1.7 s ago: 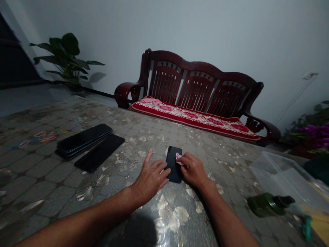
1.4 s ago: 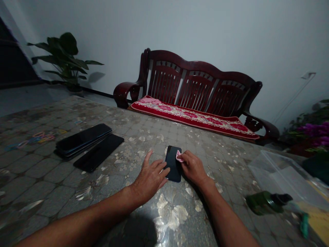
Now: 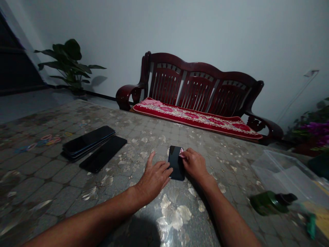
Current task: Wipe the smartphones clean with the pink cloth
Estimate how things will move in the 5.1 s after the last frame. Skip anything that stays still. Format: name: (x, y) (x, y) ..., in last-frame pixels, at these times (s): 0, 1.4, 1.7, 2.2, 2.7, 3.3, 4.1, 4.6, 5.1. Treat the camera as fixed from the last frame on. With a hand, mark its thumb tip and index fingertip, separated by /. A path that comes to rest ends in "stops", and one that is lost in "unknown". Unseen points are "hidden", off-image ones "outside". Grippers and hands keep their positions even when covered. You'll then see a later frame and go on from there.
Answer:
pink cloth: (182, 153) (172, 144) (171, 145) (170, 153) (173, 157) (173, 163) (178, 167) (178, 169) (180, 170)
right hand: (184, 157)/(180, 157) (174, 147)/(172, 149) (173, 149)/(171, 150) (173, 156)/(169, 157) (178, 162)/(172, 162) (178, 168)/(172, 168) (182, 174)/(176, 173) (182, 176)/(177, 175) (185, 177)/(180, 176)

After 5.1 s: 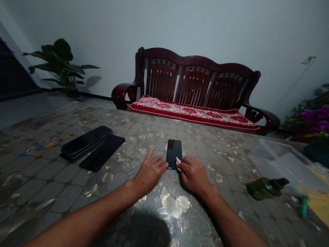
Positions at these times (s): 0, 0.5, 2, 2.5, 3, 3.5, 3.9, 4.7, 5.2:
pink cloth: (178, 163) (175, 163) (178, 158) (182, 161) (183, 161) (184, 162) (185, 163) (179, 162) (194, 151)
right hand: (183, 169)/(179, 169) (179, 168)/(175, 168) (189, 162)/(182, 163) (190, 156)/(190, 144) (190, 154)/(191, 146) (191, 155)/(189, 150) (197, 153)/(195, 151) (177, 169)/(182, 164) (196, 150)/(197, 149)

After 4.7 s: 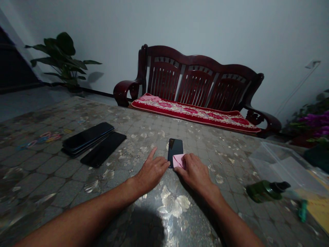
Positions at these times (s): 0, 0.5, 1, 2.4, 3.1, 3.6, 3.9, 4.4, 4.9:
pink cloth: (180, 161) (195, 151) hidden (180, 143) (174, 148) (179, 143) (177, 152) (181, 155) (182, 155)
left hand: (163, 166)/(169, 166) (162, 166)/(169, 165) (162, 166)/(169, 165) (164, 167)/(169, 166) (166, 166)/(169, 167) (166, 167)/(168, 169) (166, 168)/(169, 168) (169, 170)/(171, 167) (166, 169)/(171, 166)
right hand: (177, 168)/(182, 164) (197, 151)/(199, 149) unknown

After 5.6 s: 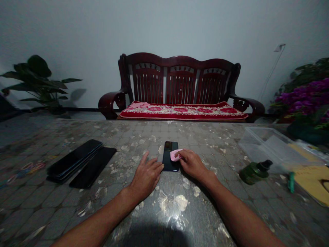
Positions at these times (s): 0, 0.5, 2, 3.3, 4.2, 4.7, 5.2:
purple-backed smartphone: (171, 156) (171, 156) (171, 156) (167, 155) (167, 154) (165, 152) (166, 156)
pink cloth: (175, 155) (177, 154) (173, 154) (174, 159) (176, 155) (176, 153) (175, 146)
left hand: (159, 172)/(165, 168) (159, 172)/(165, 168) (158, 171)/(165, 168) (165, 171)/(163, 161) (166, 167)/(164, 160) (159, 163)/(163, 159) (160, 162)/(163, 161)
right hand: (182, 159)/(176, 158) (181, 155)/(178, 152) (177, 154)/(174, 157) (175, 158)/(172, 155) (175, 155)/(174, 150) (176, 150)/(174, 149) (176, 148)/(171, 148)

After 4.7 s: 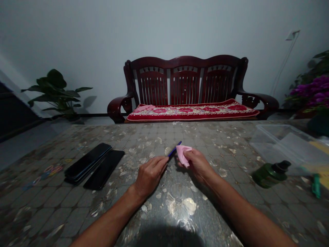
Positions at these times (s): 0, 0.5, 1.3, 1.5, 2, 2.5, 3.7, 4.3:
pink cloth: (182, 154) (181, 147) (175, 151) (184, 145) (184, 145) (181, 148) (188, 145) (191, 150)
left hand: (166, 165)/(170, 161) (167, 164)/(170, 163) (165, 161)/(168, 160) stops
right hand: (183, 152)/(181, 151) (182, 150)/(177, 150) (178, 155)/(173, 153) (184, 149)/(180, 149) (186, 149)/(181, 147) (183, 152)/(178, 150) (188, 146)/(183, 144) (188, 148)/(186, 150)

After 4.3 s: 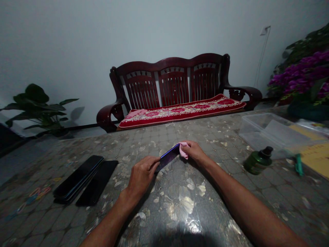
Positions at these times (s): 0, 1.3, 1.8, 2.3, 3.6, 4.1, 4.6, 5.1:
purple-backed smartphone: (168, 158) (157, 164) (157, 163) (156, 162) (171, 165) (170, 163) (165, 163) (165, 162)
pink cloth: (184, 150) (169, 151) (169, 152) (174, 154) (186, 153) (185, 152) (174, 152) (173, 152)
left hand: (158, 162)/(162, 161) (157, 160)/(158, 159) (156, 160)/(156, 159) (152, 158)/(152, 157) (168, 186)/(170, 162) (165, 176)/(170, 162) (163, 171)/(168, 161) (163, 170)/(167, 161)
right hand: (180, 148)/(179, 150) (170, 153)/(164, 151) (172, 153)/(164, 150) (175, 154)/(168, 152) (180, 153)/(183, 155) (181, 151)/(183, 154) (174, 156)/(170, 155) (174, 154)/(169, 152)

